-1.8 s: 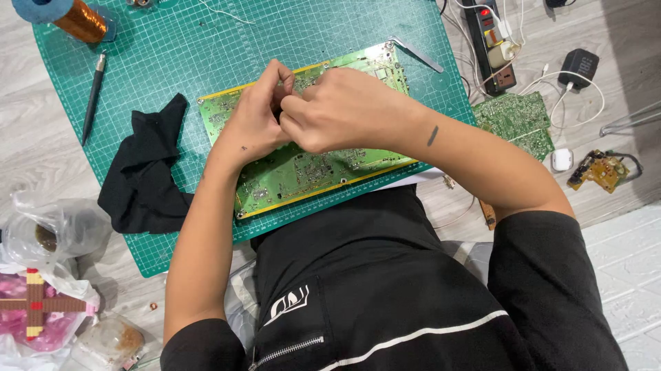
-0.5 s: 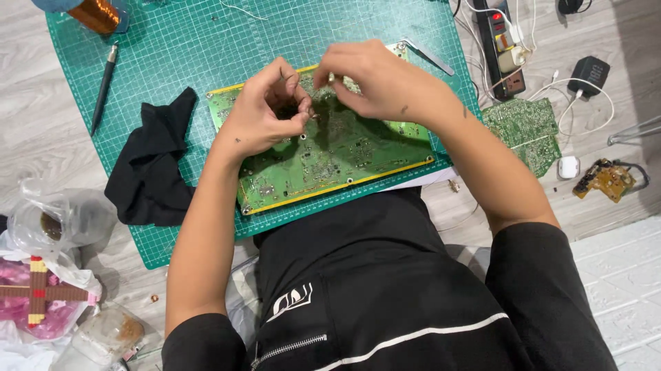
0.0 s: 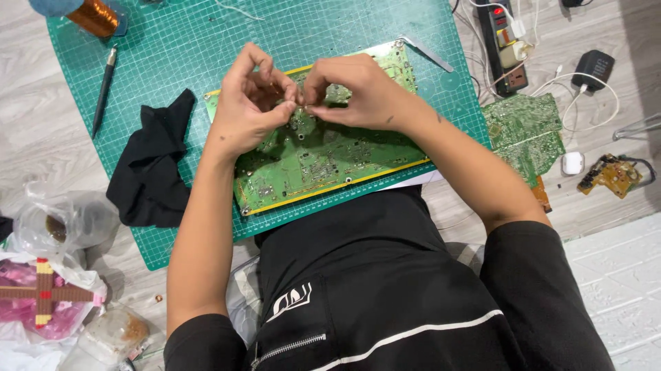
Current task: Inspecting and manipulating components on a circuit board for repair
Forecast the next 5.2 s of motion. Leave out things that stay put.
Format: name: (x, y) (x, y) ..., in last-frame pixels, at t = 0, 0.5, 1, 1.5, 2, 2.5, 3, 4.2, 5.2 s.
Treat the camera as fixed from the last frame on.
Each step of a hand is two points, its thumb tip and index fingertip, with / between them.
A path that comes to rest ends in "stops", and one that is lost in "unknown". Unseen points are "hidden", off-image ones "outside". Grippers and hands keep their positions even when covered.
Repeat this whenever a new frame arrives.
thin copper wire: (303, 105) (299, 100) (324, 91) (294, 102) (275, 107) (273, 104) (268, 108) (250, 108) (285, 115)
left hand: (292, 106)/(264, 80) (270, 78)/(266, 32) (257, 72)/(241, 105) (247, 62)/(231, 99) (229, 65)/(215, 104) (202, 86)/(184, 125) (208, 94)/(204, 120) (56, 140)/(109, 144) (276, 96)/(261, 120)
right hand: (312, 111)/(313, 101) (317, 111)/(311, 101) (320, 120)/(313, 113) (321, 124)/(310, 120) (338, 121)/(327, 125) (335, 79)/(320, 82) (318, 98)/(307, 90) (259, 111)/(256, 112) (279, 121)/(281, 119)

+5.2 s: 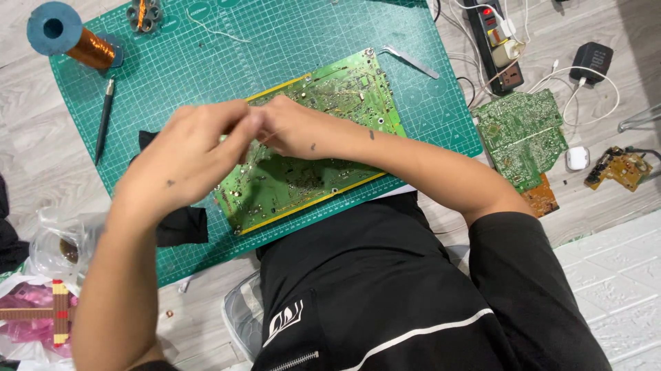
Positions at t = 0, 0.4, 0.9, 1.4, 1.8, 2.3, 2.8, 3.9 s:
thin copper wire: (266, 137) (301, 153) (318, 145) (301, 141) (279, 144) (279, 138) stops
left hand: (253, 122)/(243, 144) (232, 148)/(226, 155) (241, 136)/(207, 165) (242, 133)/(210, 164) (246, 140)/(221, 165) (253, 148)/(228, 168) (257, 156)/(232, 175) (254, 157)/(249, 166)
right hand: (264, 141)/(265, 140) (250, 133)/(248, 132) (267, 123)/(269, 125) unknown

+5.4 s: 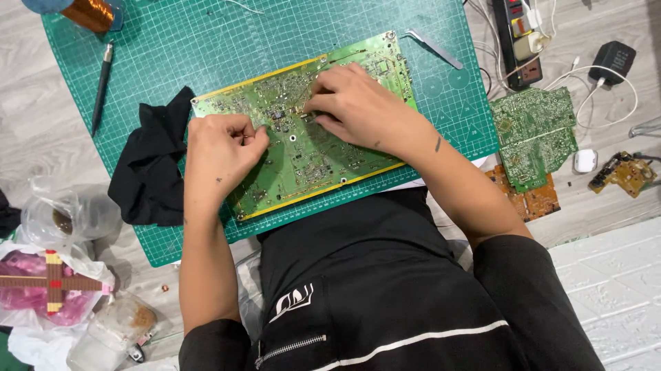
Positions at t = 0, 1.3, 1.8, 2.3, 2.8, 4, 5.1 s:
thin copper wire: (294, 115) (306, 120) (303, 121) (293, 119) (299, 115) (333, 123) (325, 136)
left hand: (259, 133)/(247, 149) (306, 184)/(296, 162) (261, 153)/(263, 124) (268, 123)/(278, 121) (279, 130)/(294, 118) (284, 133)/(296, 119) (300, 121)/(295, 122)
right hand: (319, 117)/(311, 111) (316, 118)/(313, 110) (306, 128)/(310, 107) (303, 130)/(300, 114) (310, 125)/(307, 118) (503, 200)/(481, 196) (536, 132)/(533, 135)

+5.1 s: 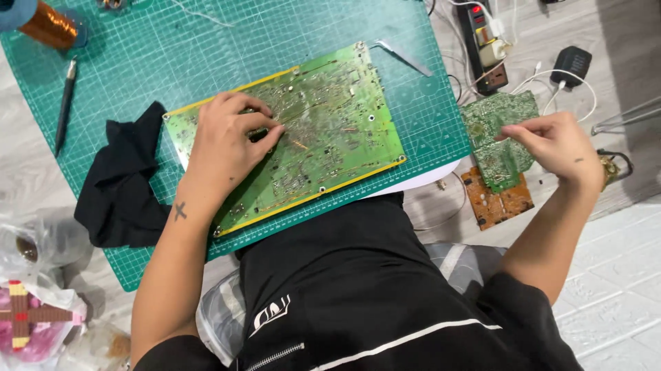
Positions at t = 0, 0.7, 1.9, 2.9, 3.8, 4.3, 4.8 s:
thin copper wire: (305, 142) (303, 142) (289, 143) (296, 120) (297, 117) (301, 118) (302, 120)
left hand: (278, 129)/(273, 130) (281, 130)/(274, 130) (274, 132)/(275, 130) (273, 135)/(272, 131) (266, 136)/(268, 131) (276, 132)/(274, 135) (278, 129)/(276, 134)
right hand: (510, 131)/(508, 134) (406, 135)/(399, 107) (292, 158)/(287, 155) (330, 109)/(306, 112) (332, 116)/(313, 111) (333, 110)/(310, 115) (334, 111)/(312, 113)

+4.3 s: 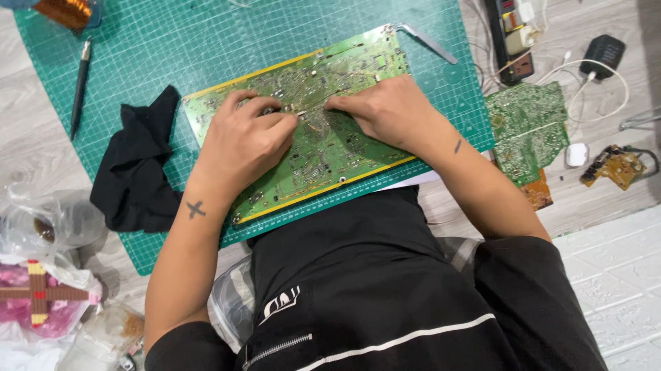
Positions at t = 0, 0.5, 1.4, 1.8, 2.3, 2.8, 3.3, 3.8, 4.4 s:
thin copper wire: (318, 107) (319, 109) (316, 104) (313, 107) (303, 100) (295, 103) (294, 104) (296, 108) (293, 109)
left hand: (292, 121)/(291, 124) (295, 118)/(293, 123) (294, 122)/(297, 112) (293, 128)/(299, 115) (292, 126)/(297, 105) (290, 124)/(289, 111) (289, 122)/(287, 109) (290, 119)/(286, 112) (290, 118)/(280, 124)
right hand: (351, 99)/(327, 104) (351, 100)/(329, 103) (340, 88)/(327, 94) (324, 74)/(317, 75) (292, 76)/(300, 69) (267, 76)/(296, 70) (260, 74)/(286, 65) (267, 77)/(283, 73) (292, 93)/(295, 86)

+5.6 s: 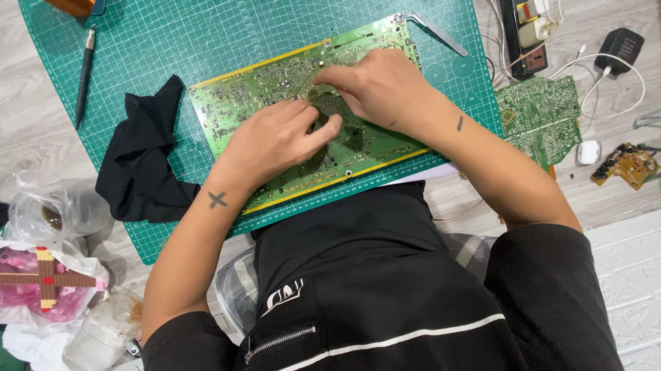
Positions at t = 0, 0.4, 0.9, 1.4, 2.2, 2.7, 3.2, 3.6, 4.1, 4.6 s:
thin copper wire: (315, 91) (330, 97) (328, 97) (329, 99) (337, 99) (335, 109) (337, 120) (338, 120) (346, 125) (346, 125)
left hand: (310, 123)/(331, 115) (315, 122)/(324, 114) (296, 110)/(302, 92) (301, 111)/(299, 103) (305, 110)/(308, 101) (304, 104)/(301, 101) (301, 102)/(298, 97) (305, 101)/(306, 96) (341, 154)/(347, 120) (349, 154)/(351, 124)
right hand: (344, 87)/(325, 78) (368, 95)/(344, 90) (370, 100)/(345, 92) (369, 104)/(343, 94) (380, 98)/(359, 89) (389, 120)/(355, 103) (390, 147)/(363, 121) (391, 151)/(363, 124) (385, 151)/(364, 128) (378, 159)/(365, 144)

